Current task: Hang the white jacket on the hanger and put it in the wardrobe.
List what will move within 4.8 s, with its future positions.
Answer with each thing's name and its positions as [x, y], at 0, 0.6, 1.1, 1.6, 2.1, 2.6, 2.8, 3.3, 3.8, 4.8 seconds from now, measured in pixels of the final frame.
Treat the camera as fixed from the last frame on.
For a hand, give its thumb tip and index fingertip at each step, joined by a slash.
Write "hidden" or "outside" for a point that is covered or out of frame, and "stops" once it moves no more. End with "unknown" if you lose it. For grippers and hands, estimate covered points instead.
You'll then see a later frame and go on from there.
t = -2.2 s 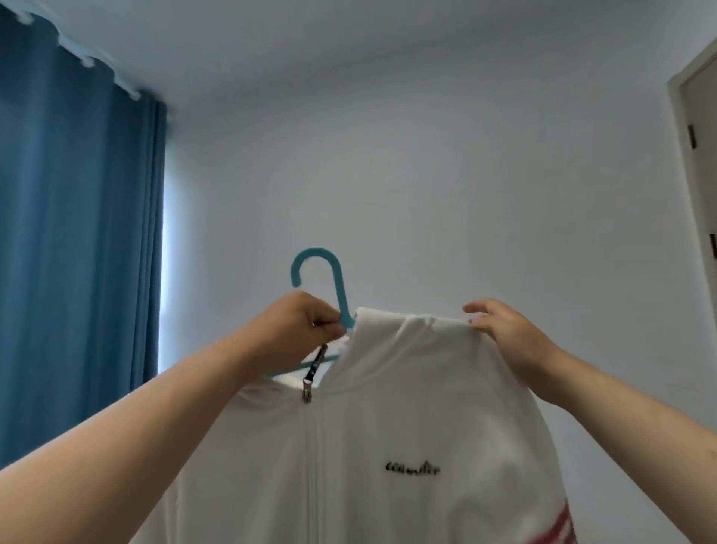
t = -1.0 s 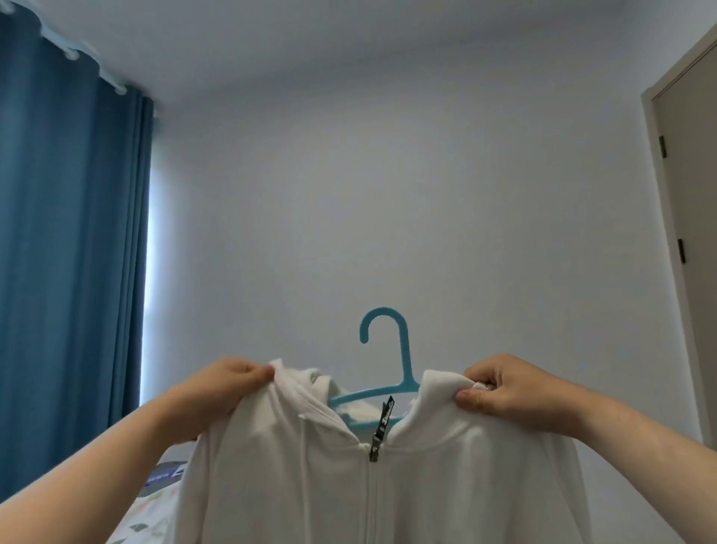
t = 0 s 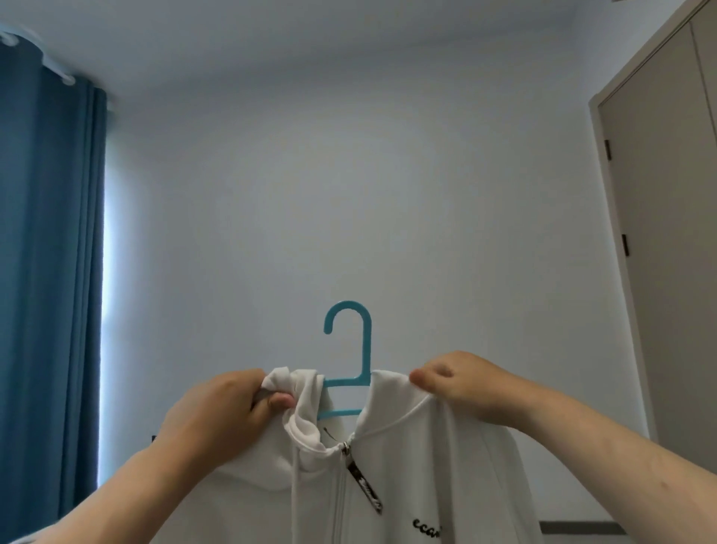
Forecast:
white zip-up jacket: [347, 488] [434, 523] [522, 468] [555, 368] [579, 298] [597, 311] [598, 318] [623, 320] [633, 308] [674, 314]
light blue plastic hanger: [365, 374] [448, 402] [529, 395] [558, 321] [578, 260] [596, 275] [608, 293] [633, 303] [670, 287] outside
left hand: [285, 388]/[258, 403] [383, 417]/[362, 417] [483, 400]/[473, 396] [515, 323]/[499, 332] [531, 264]/[526, 273] [548, 275]/[539, 291] [561, 295]/[555, 308] [585, 301]/[584, 312] [617, 286]/[617, 294] outside
right hand: [404, 373]/[432, 396] [506, 430]/[506, 431] [567, 419]/[552, 396] [593, 336]/[600, 332] [615, 272]/[607, 258] [629, 278]/[637, 281] [638, 293]/[651, 299] [657, 304]/[671, 310] [692, 288]/[712, 300] [716, 298]/outside

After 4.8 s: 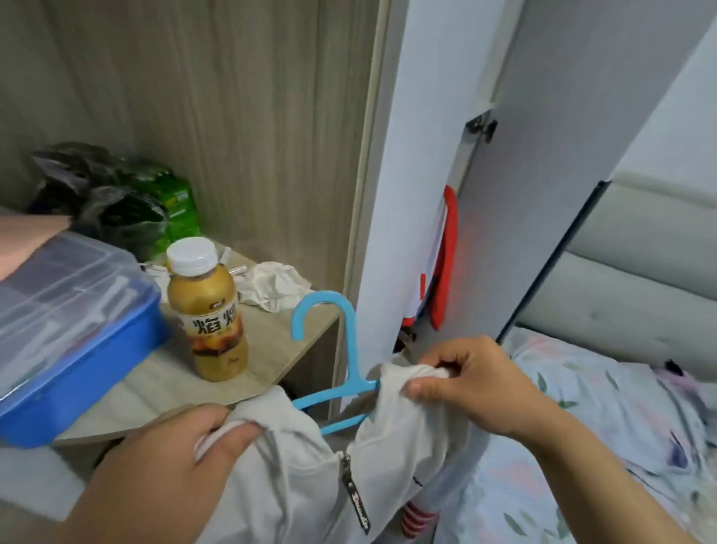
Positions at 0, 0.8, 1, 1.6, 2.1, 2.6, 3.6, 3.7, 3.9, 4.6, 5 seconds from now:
white zip-up jacket: [336, 482] [549, 326] [555, 300] [533, 243] [529, 215] [490, 204] [475, 252] [476, 248] [482, 239] [461, 208] [444, 195]
light blue plastic hanger: [353, 381] [624, 242] [625, 224] [577, 168] [561, 162] [509, 164] [481, 230] [482, 228] [484, 214] [463, 177] [446, 165]
left hand: [259, 417]/[247, 426] [523, 261]/[501, 275] [527, 244]/[513, 252] [508, 188]/[497, 200] [492, 188]/[489, 192] [460, 185]/[450, 193] [454, 229]/[449, 219] [455, 226]/[448, 223] [456, 208]/[452, 211] [436, 146]/[424, 136] [401, 143]/[392, 145]
right hand: [402, 393]/[409, 384] [628, 294]/[639, 293] [631, 275]/[642, 272] [595, 211]/[601, 211] [571, 201]/[573, 198] [517, 195]/[522, 191] [484, 236]/[487, 233] [486, 234]/[488, 231] [492, 224]/[488, 218] [465, 187]/[466, 195] [452, 174]/[450, 181]

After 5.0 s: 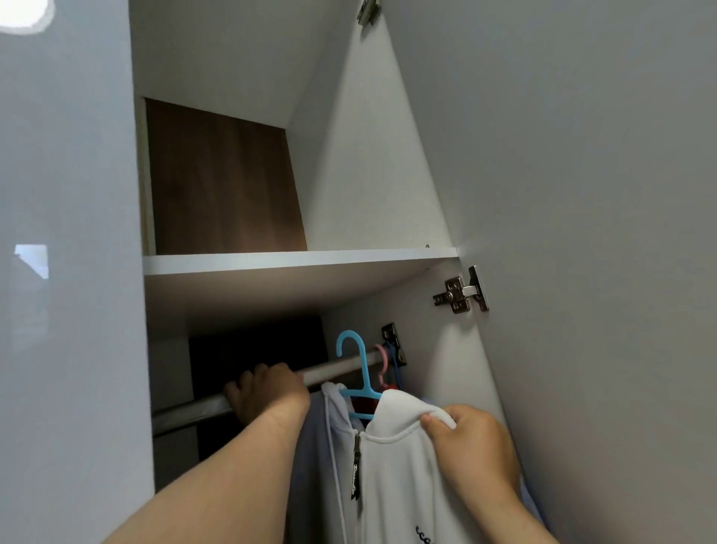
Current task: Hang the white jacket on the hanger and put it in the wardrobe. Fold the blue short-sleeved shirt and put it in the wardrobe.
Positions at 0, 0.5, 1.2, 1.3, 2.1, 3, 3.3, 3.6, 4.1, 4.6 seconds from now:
white zip-up jacket: [381, 471] [370, 459] [378, 487] [378, 495] outside outside hidden hidden hidden hidden
light blue plastic hanger: [366, 387] [360, 388] [370, 395] [370, 394] [370, 407] [370, 407] hidden hidden hidden hidden
left hand: [294, 369]/[289, 378] [291, 365]/[287, 370] [290, 368]/[286, 370] [297, 372]/[285, 365] outside/[347, 499] unknown
right hand: [426, 408]/[435, 426] [410, 400]/[418, 412] [420, 422]/[421, 390] [421, 435]/[425, 395] outside/[438, 488] unknown

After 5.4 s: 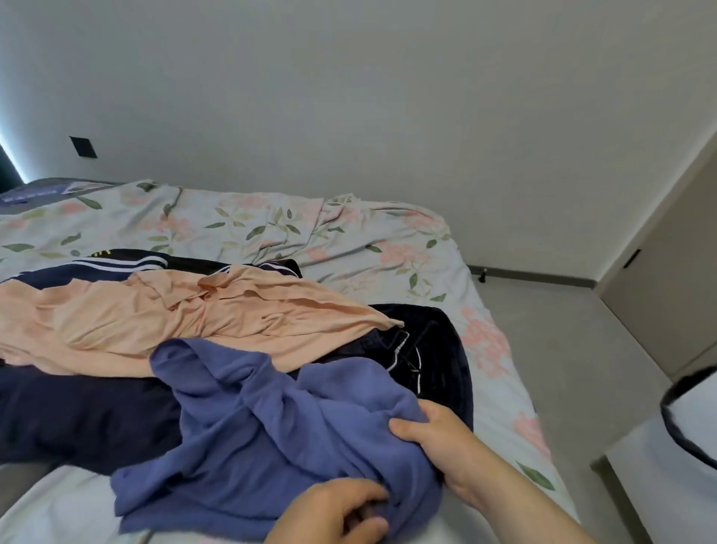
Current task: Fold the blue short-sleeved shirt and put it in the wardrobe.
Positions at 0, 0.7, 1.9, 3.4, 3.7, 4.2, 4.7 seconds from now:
blue short-sleeved shirt: [286, 443] [379, 526] outside outside outside [393, 485] [381, 488]
left hand: [379, 523]/[389, 527] [360, 526]/[339, 523] outside outside/[344, 455] [320, 496]/[305, 526] [347, 352]/[341, 371] [373, 529]/[370, 530]
right hand: [388, 431]/[380, 425] [508, 520]/[513, 474] [547, 539]/[537, 509] [535, 538]/outside outside/[513, 526] [567, 506]/[559, 489] outside

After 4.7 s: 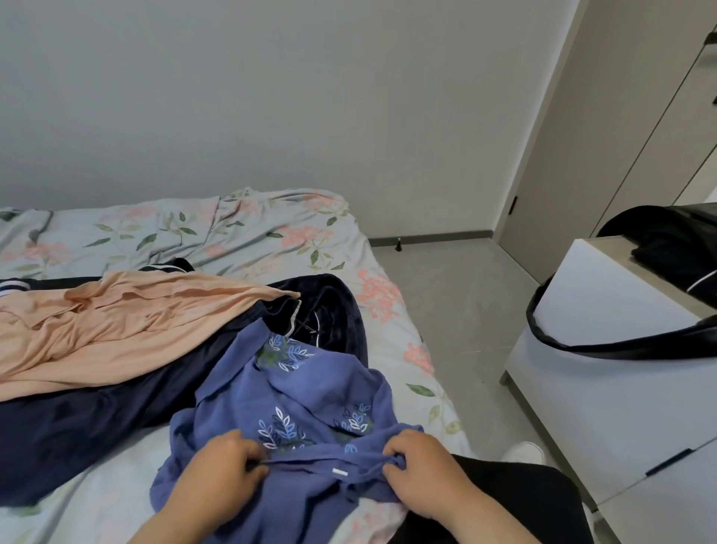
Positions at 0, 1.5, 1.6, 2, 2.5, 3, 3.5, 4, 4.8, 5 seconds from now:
blue short-sleeved shirt: [291, 437] [294, 317] [310, 291] [247, 214] [207, 154] [265, 347] [288, 342] [284, 343] [285, 336] [294, 338]
right hand: [390, 461]/[396, 474] [380, 122]/[387, 143] [401, 70]/[408, 82] outside outside [404, 267]/[409, 287] [395, 283]/[387, 280] [374, 285]/[373, 289] [414, 332]/[416, 332] [423, 306]/[418, 311]

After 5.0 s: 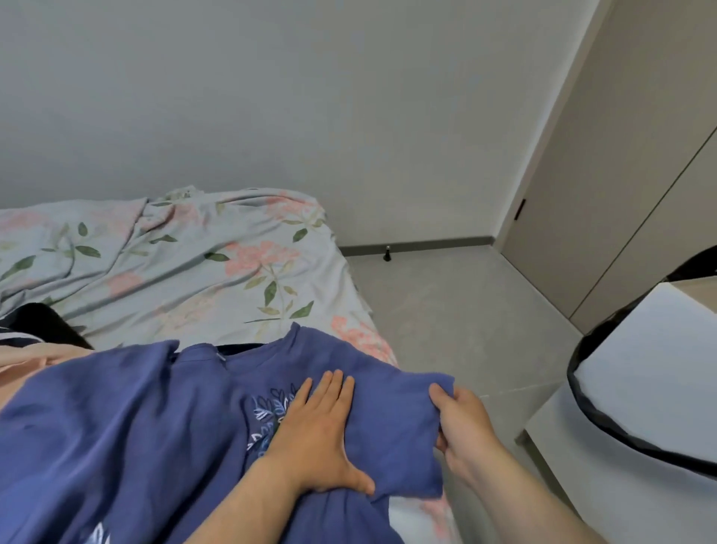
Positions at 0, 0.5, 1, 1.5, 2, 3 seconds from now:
blue short-sleeved shirt: [218, 454] [213, 455] [216, 485] [181, 471] [124, 499] outside
left hand: [374, 481]/[347, 370] [380, 477]/[348, 369] [169, 478]/[160, 434] [34, 497]/outside outside outside
right hand: [430, 388]/[423, 396] [412, 391]/[408, 385] [376, 423]/[362, 412] outside/[111, 459] outside/[78, 474] outside

